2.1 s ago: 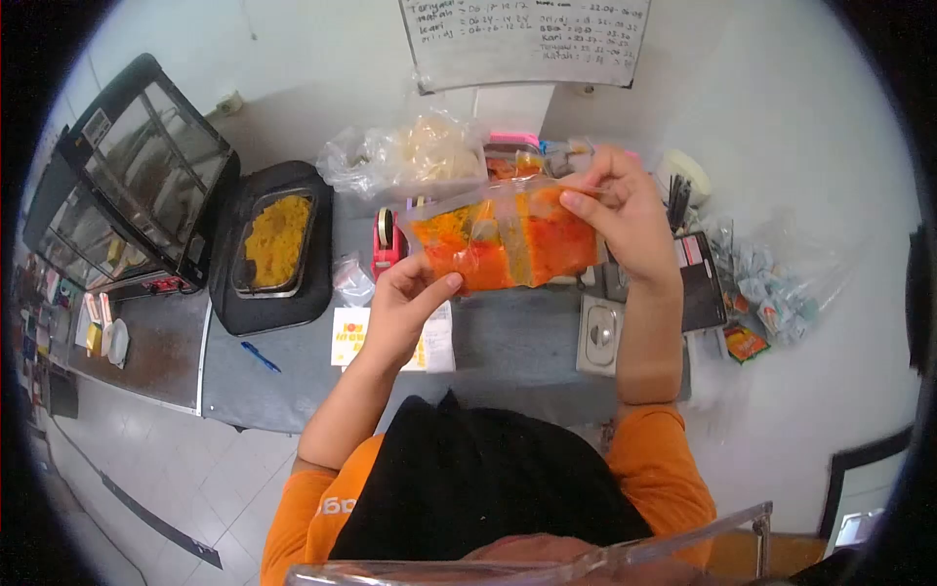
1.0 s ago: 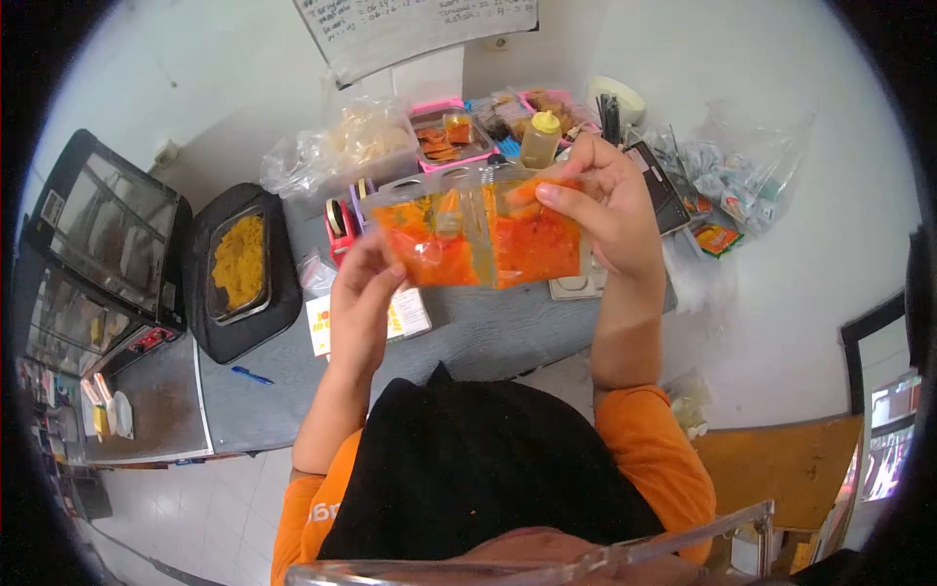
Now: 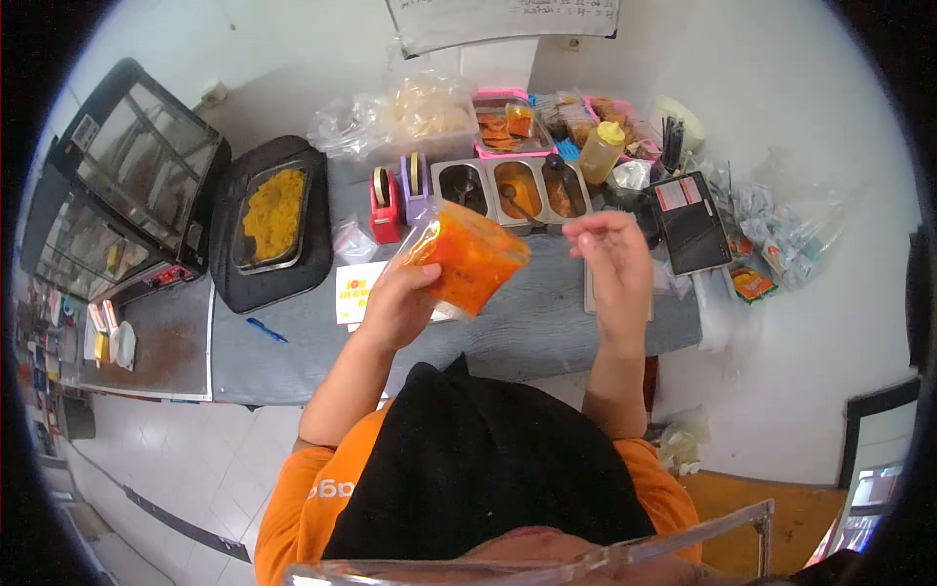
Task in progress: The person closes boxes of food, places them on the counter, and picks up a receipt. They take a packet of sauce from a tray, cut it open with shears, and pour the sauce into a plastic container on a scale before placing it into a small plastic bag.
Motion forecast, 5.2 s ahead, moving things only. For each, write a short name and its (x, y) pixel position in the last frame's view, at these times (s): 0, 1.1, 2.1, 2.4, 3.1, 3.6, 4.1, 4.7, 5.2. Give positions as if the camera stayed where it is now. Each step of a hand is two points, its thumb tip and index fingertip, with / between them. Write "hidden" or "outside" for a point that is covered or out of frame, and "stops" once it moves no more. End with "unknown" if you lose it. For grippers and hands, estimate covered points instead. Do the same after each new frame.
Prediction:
joined pair of orange sauce packets: (466, 258) (467, 276) (418, 317) (366, 295) stops
left hand: (426, 263)/(447, 224) (391, 277)/(432, 251) (371, 291)/(401, 288) (335, 264)/(343, 267) (321, 374)/(291, 376) (311, 376)/(289, 394) stops
right hand: (582, 236)/(583, 215) (543, 244)/(555, 201) (457, 280)/(455, 256) (465, 303)/(464, 280) (534, 155)/(537, 145) (521, 123)/(521, 106) (528, 101)/(524, 97) (523, 128)/(519, 123) (526, 100)/(524, 100)

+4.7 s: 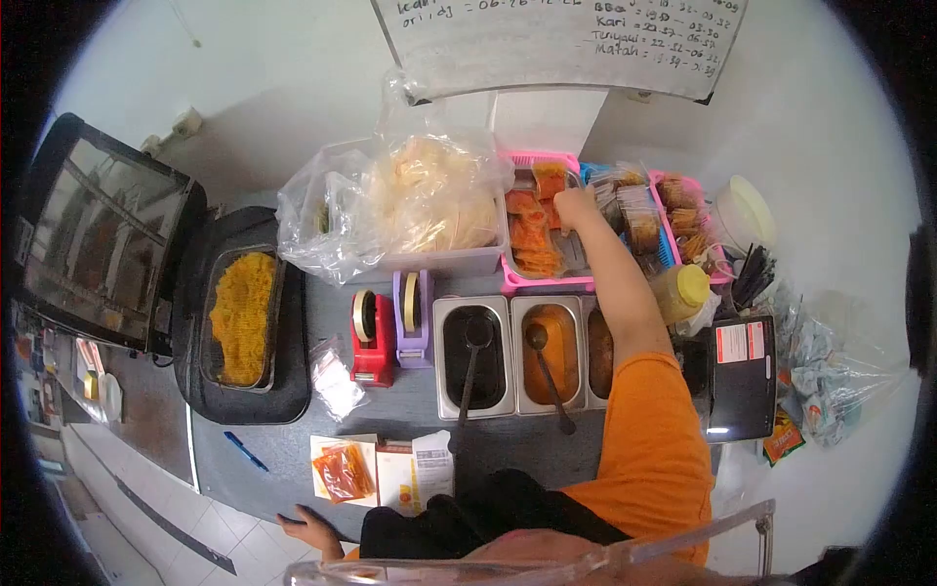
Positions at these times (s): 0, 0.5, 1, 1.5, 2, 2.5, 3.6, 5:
orange sauce packet: (556, 215) (561, 201) (420, 488) outside outside outside (121, 522) (58, 401)
left hand: (296, 506)/(276, 516) (296, 507)/(276, 517) (311, 528)/(283, 522) outside outside outside (124, 521)/(124, 520) (56, 398)/(57, 397)
right hand: (569, 225)/(565, 215) (582, 194)/(579, 192) (469, 502)/(449, 478) outside outside outside (114, 518)/(113, 516) (59, 387)/(60, 381)

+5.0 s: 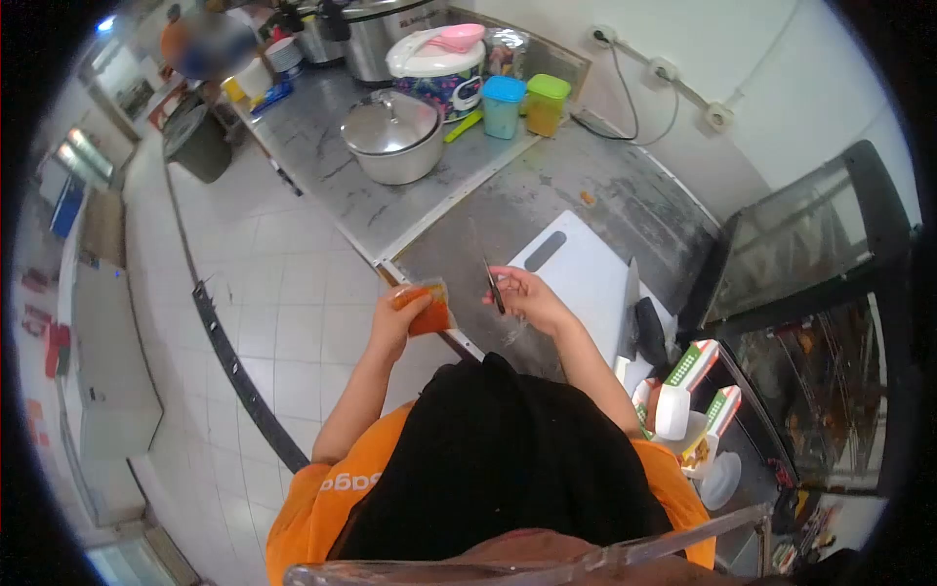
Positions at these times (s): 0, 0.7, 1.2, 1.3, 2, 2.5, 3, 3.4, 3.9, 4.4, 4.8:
orange sauce packet: (426, 309) (462, 258) (466, 261) (465, 263) (455, 316) (573, 412) (686, 547) (750, 527) (761, 490) (765, 491) (748, 506)
black-handled kitchen shears: (493, 286) (501, 285) (496, 283) (493, 278) (550, 298) (635, 530) outside (723, 552) (757, 528) stops
left hand: (427, 298)/(427, 293) (471, 254)/(470, 254) (473, 256)/(472, 255) (475, 259)/(471, 259) (461, 318)/(459, 317) (576, 419)/(576, 412) (687, 551)/(692, 544) (753, 529)/(754, 524) (765, 487)/(764, 484) (772, 486)/(769, 480) (753, 504)/(752, 497)
right hand: (502, 303)/(491, 275) (490, 314)/(504, 290) (482, 301)/(500, 285) (479, 299)/(500, 284) (533, 311)/(551, 316) (615, 523)/(622, 532) outside (717, 558)/(717, 558) (745, 534)/(749, 535) (821, 507)/(828, 501) (829, 496)/(838, 491)

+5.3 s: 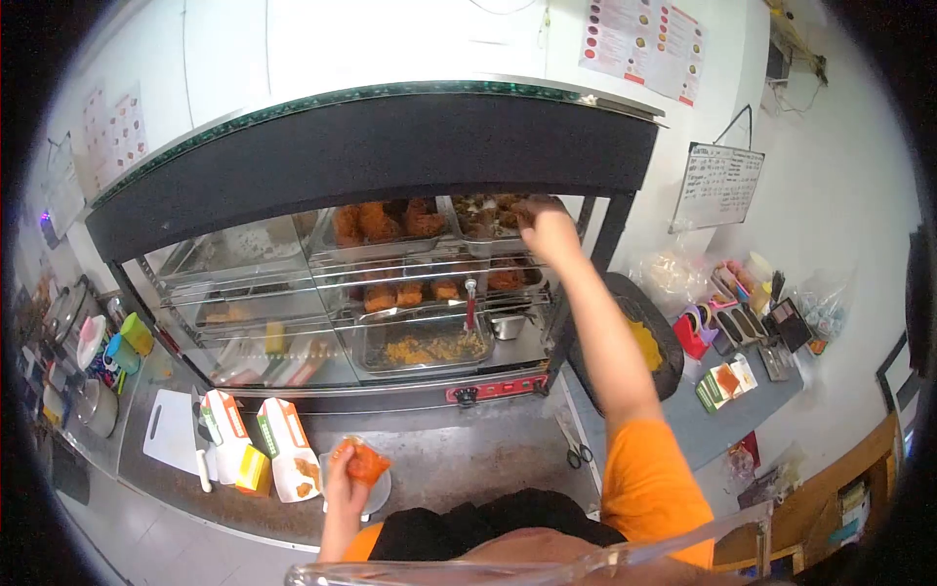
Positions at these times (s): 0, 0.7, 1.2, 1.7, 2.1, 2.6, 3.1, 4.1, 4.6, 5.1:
orange sauce packet: (363, 463) (352, 460) (396, 440) (481, 458) (510, 464) (504, 464) (500, 466) (498, 468) (483, 465) (413, 471)
small piece of fried chicken: hidden hidden (482, 379) (510, 457) (535, 464) (529, 466) (523, 466) (525, 469) (528, 461) hidden
left hand: (349, 450)/(350, 444) (353, 461)/(350, 444) (414, 453)/(410, 433) (493, 483)/(494, 461) (518, 478)/(520, 462) (515, 467)/(514, 461) (510, 460)/(508, 463) (507, 457)/(502, 457) (492, 457)/(492, 457) (398, 462)/(417, 451)
right hand: (523, 220)/(521, 206) (505, 191)/(510, 177) (492, 386)/(491, 374) (517, 453)/(508, 443) (543, 458)/(533, 449) (538, 461)/(528, 451) (535, 464)/(524, 453) (535, 468)/(523, 458) (541, 465)/(528, 455) outside

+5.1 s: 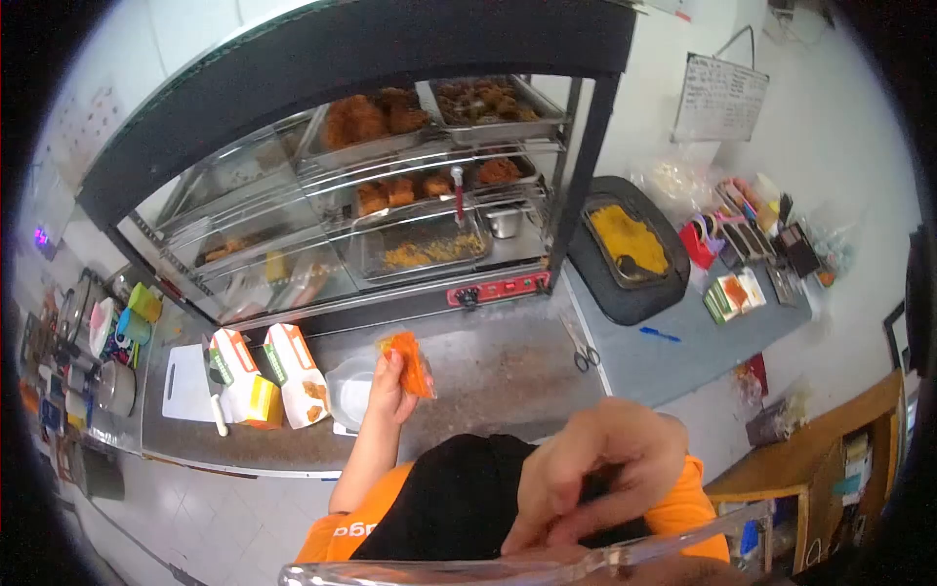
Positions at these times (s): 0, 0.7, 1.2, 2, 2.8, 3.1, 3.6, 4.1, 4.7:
orange sauce packet: (408, 365) (352, 393) (356, 387) (644, 405) (766, 343) (769, 313) (775, 300) stops
sliding glass door with red handle: (351, 205) (352, 206) (413, 193) (547, 217) hidden hidden hidden hidden hidden
pack of small clear plastic bags: hidden hidden hidden hidden (799, 284) (799, 284) (801, 282) (813, 294) (824, 290)
left hand: (391, 355)/(412, 344) (323, 383)/(346, 375) (329, 376)/(353, 367) (661, 414)/(664, 397) (779, 349)/(776, 338) (781, 315)/(776, 307) (789, 291)/(783, 280) (818, 297)/(811, 280) (822, 297)/(825, 278)
right hand: (561, 545)/(554, 505) (459, 222)/(446, 202) (528, 210)/(517, 186) (697, 450)/(701, 441) (790, 420)/(791, 417) (808, 380)/(807, 379) (804, 289)/(804, 283) (820, 298)/(819, 295) (835, 288)/(835, 282)

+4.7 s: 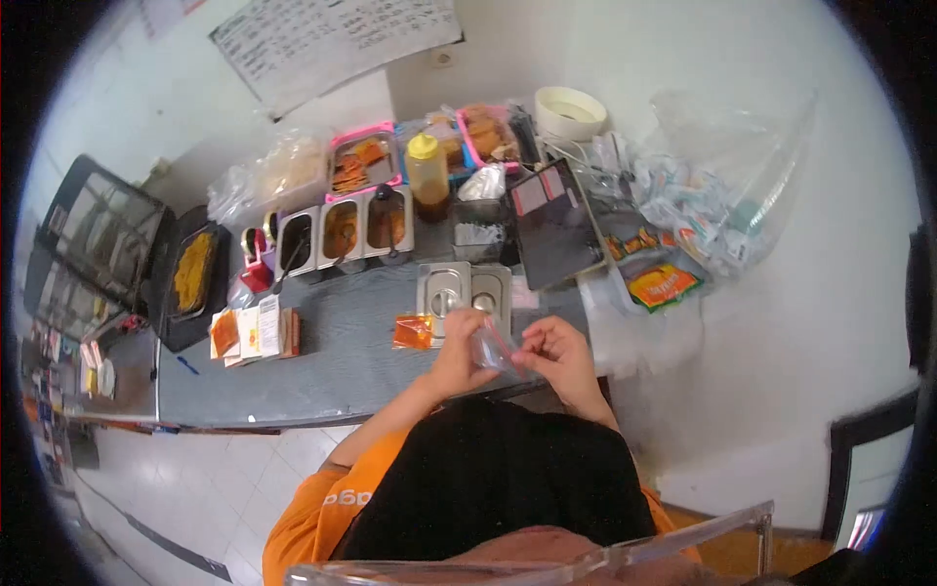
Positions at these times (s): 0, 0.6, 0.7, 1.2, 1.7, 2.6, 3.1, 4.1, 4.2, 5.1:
pack of small clear plastic bags: (493, 349) (480, 366) (486, 369) (528, 379) (546, 363) (561, 351) (585, 348) (557, 326) stops
single small clear plastic bag: hidden hidden hidden hidden hidden hidden hidden (540, 336) (525, 338) (397, 342)
left hand: (497, 362)/(485, 316) (479, 387)/(475, 346) (482, 389)/(485, 348) (514, 381)/(535, 346) (530, 365)/(544, 327) (549, 361)/(554, 320) (567, 360)/(567, 323) (532, 334)/(541, 328) (506, 345)/(513, 341) (394, 359)/(390, 355)
right hand: (520, 355)/(525, 336) (502, 369)/(489, 363) (500, 382)/(486, 374) (521, 378)/(522, 363) (548, 360)/(550, 344) (590, 340)/(592, 337) (635, 332)/(638, 329) (547, 361)/(553, 351) (545, 345)/(549, 333) (404, 356)/(405, 352)

